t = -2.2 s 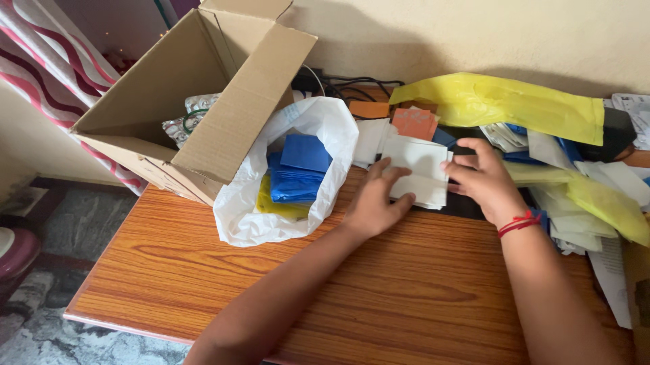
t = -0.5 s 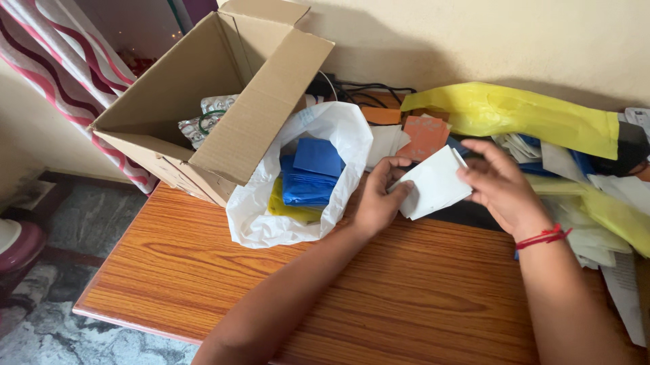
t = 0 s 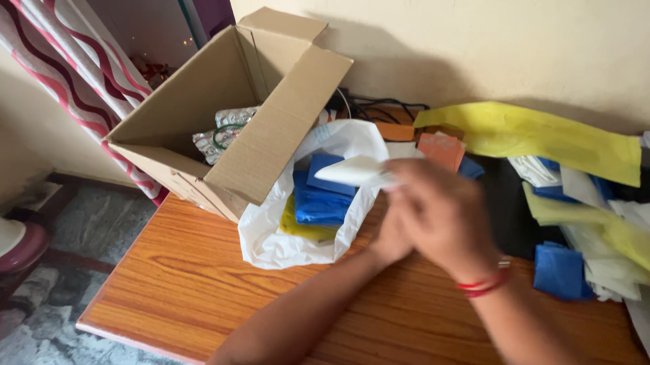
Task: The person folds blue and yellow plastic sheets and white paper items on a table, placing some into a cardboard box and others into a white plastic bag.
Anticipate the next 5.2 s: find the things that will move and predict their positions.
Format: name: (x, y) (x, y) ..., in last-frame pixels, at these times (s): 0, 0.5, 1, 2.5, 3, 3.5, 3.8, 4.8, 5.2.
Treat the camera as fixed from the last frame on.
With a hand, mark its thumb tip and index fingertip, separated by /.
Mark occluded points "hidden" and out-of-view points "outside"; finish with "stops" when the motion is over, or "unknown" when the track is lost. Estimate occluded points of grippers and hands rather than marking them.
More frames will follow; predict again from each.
folded off-white plastic bag: (353, 170) (315, 181) (324, 182) stops
folded bright white plastic bag: (403, 152) (403, 152) (403, 152) (436, 150) (448, 164) (431, 185) (433, 189) (443, 192) (435, 209)
left hand: (422, 206)/(424, 191) (444, 222)/(442, 215) (440, 225)/(440, 214) (412, 193)/(405, 182) (423, 196)/(415, 169) (423, 197)/(419, 176) (424, 198)/(420, 179) (430, 204)/(430, 202) (415, 192)/(422, 190)
right hand: (396, 190)/(392, 172) (310, 208)/(315, 190) (355, 163)/(348, 147) (457, 142)/(472, 120) (468, 152)/(476, 126) (442, 162)/(439, 146) (445, 186)/(431, 173) (444, 177)/(439, 164) (437, 200)/(423, 189)

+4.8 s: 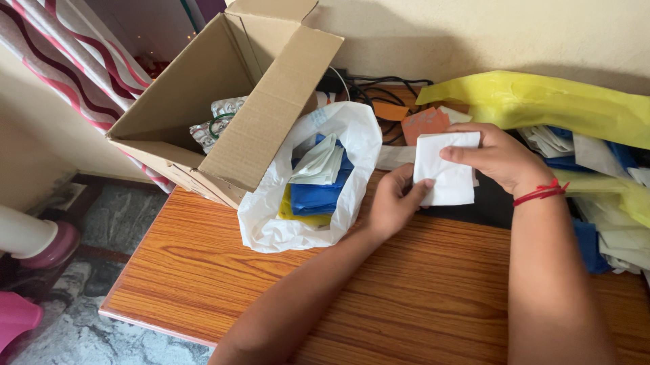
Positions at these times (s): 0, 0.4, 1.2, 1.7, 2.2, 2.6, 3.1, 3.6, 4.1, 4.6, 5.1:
folded bright white plastic bag: (446, 168) (438, 187) (438, 176) (357, 121) (317, 162) (313, 157) stops
orange leaf-patterned plastic bag: (425, 125) (425, 125) (425, 125) (425, 125) (425, 125) (425, 125) (433, 132) (465, 104) (450, 139) (441, 175) (434, 186)
left hand: (432, 181)/(434, 179) (416, 170)/(425, 167) (423, 175)/(429, 172) (437, 200)/(437, 188) (446, 213)/(446, 203) (447, 213)/(444, 201) (442, 203)/(442, 202) (443, 202)/(442, 204) (413, 168)/(409, 155) (416, 171)/(425, 164) (426, 177)/(411, 145)
right hand: (447, 152)/(442, 138) (439, 176)/(426, 165) (447, 171)/(439, 167) (378, 132)/(378, 120) (337, 172)/(323, 168) (362, 154)/(344, 138) (450, 153)/(449, 135) (493, 117)/(486, 116) (472, 132)/(459, 118) (450, 153)/(438, 151) (434, 169)/(420, 160)

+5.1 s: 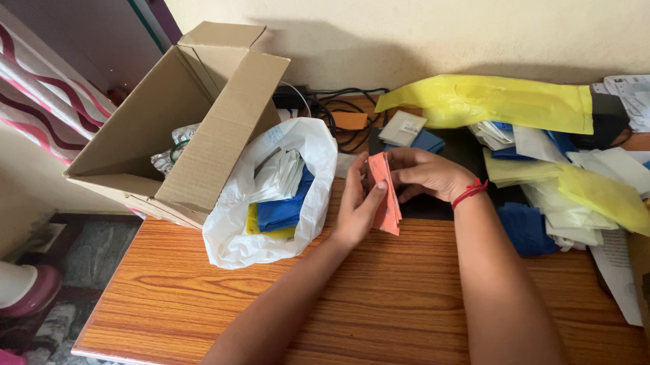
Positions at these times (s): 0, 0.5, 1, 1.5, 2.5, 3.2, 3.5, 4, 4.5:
orange leaf-patterned plastic bag: (384, 193) (382, 201) (386, 196) (384, 180) (397, 180) (418, 191) (412, 198) (398, 197) (410, 185)
left hand: (383, 184)/(367, 154) (384, 189)/(367, 154) (371, 184)/(365, 156) (348, 175)/(357, 159) (376, 184)/(376, 173) (387, 195)/(400, 193) (390, 194)/(400, 191) (374, 182)/(380, 184) (394, 199)/(391, 180)
right hand: (389, 175)/(377, 168) (384, 167)/(374, 165) (401, 169)/(383, 161) (403, 161)/(402, 160) (426, 165)/(421, 155) (441, 178)/(434, 161) (427, 176)/(428, 169) (416, 188)/(409, 170) (431, 163)/(426, 151)

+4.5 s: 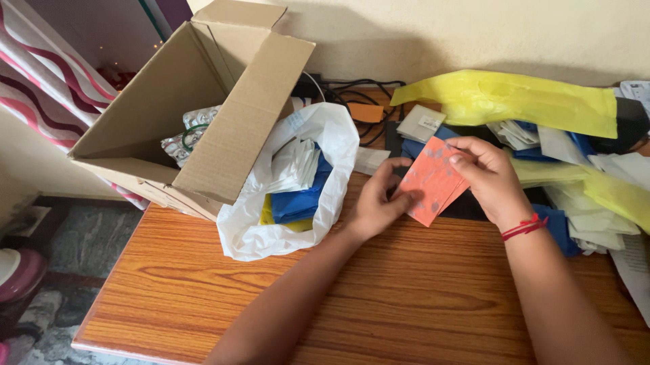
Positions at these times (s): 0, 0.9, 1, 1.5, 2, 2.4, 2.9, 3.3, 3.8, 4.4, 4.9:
orange leaf-patterned plastic bag: (434, 181) (338, 165) (297, 165) (277, 171) (281, 156) stops
clear plastic pouch with label: (420, 124) (420, 124) (420, 124) (420, 124) (420, 124) (421, 129) (427, 118) (432, 170) (417, 178) (418, 176) (412, 179)
left hand: (415, 195)/(412, 175) (392, 181)/(391, 161) (408, 191)/(408, 177) (416, 199)/(413, 193) (404, 196)/(405, 193) (412, 193)/(407, 193) (407, 186)/(408, 184) (382, 161)/(395, 164) (394, 172)/(389, 159) (431, 207)/(398, 152) (422, 205)/(392, 145)
right hand: (454, 160)/(448, 147) (351, 165)/(330, 147) (318, 164)/(287, 145) (277, 193)/(283, 181) (357, 128)/(349, 124) (418, 141)/(429, 107) (448, 105)/(447, 100) (456, 159)/(451, 151) (437, 167)/(431, 155) (441, 170)/(431, 158) (429, 186)/(413, 164)

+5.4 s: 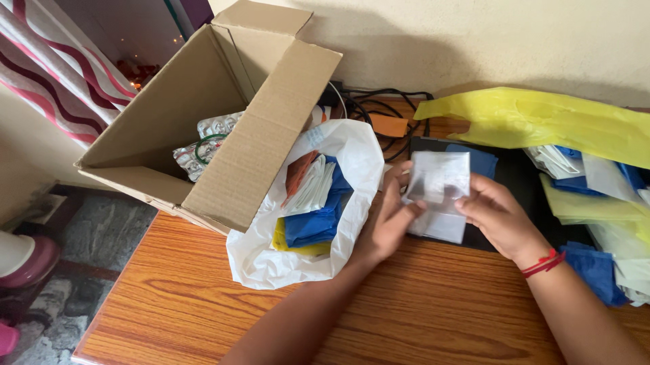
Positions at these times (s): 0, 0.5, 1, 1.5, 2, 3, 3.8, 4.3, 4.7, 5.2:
clear plastic pouch with label: (439, 195) (453, 177) (453, 187) (431, 187) (450, 180) (444, 198) (442, 203) (441, 200) (449, 211) (462, 173)
left hand: (424, 206)/(412, 164) (400, 194)/(421, 180) (425, 207)/(422, 181) (433, 209)/(414, 171) (411, 196)/(418, 181) (417, 194)/(418, 190) (428, 203)/(420, 175) (428, 199)/(430, 198) (434, 205)/(434, 214) (401, 183)/(418, 193)
right hand: (458, 202)/(446, 180) (505, 175)/(492, 168) (474, 187)/(469, 175) (461, 202)/(458, 185) (491, 181)/(483, 171) (472, 200)/(451, 184) (461, 200)/(464, 178) (454, 202)/(447, 193) (456, 203)/(452, 198) (474, 180)/(472, 176)

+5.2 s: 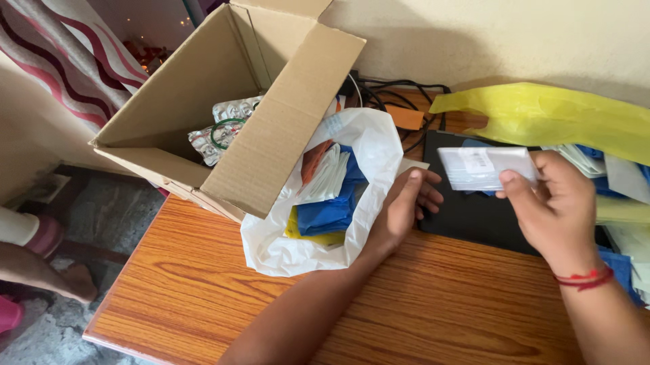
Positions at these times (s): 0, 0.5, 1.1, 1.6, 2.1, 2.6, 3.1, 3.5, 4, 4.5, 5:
clear plastic pouch with label: (486, 168) (318, 170) (295, 199) (303, 181) stops
blue plastic bag: (477, 145) (477, 145) (477, 145) (477, 145) (487, 183) (474, 224) (459, 225) (459, 226) (463, 231) (459, 233) (456, 232)
left hand: (421, 177)/(437, 188) (438, 215)/(441, 203) (443, 195)/(444, 194) (440, 188)/(438, 184) (450, 196)/(446, 183) (457, 213)/(452, 174) (445, 197)/(451, 172) (442, 195)/(444, 174) (442, 194)/(443, 194) (445, 197)/(434, 176) (445, 192)/(445, 193)
right hand: (500, 176)/(498, 171) (347, 167)/(322, 160) (309, 194)/(287, 186) (438, 147)/(436, 126) (502, 175)/(500, 161) (505, 165)/(493, 155) (473, 205)/(465, 176) (469, 207)/(462, 176) (473, 203)/(464, 171) (463, 205)/(455, 186) (460, 207)/(460, 201)

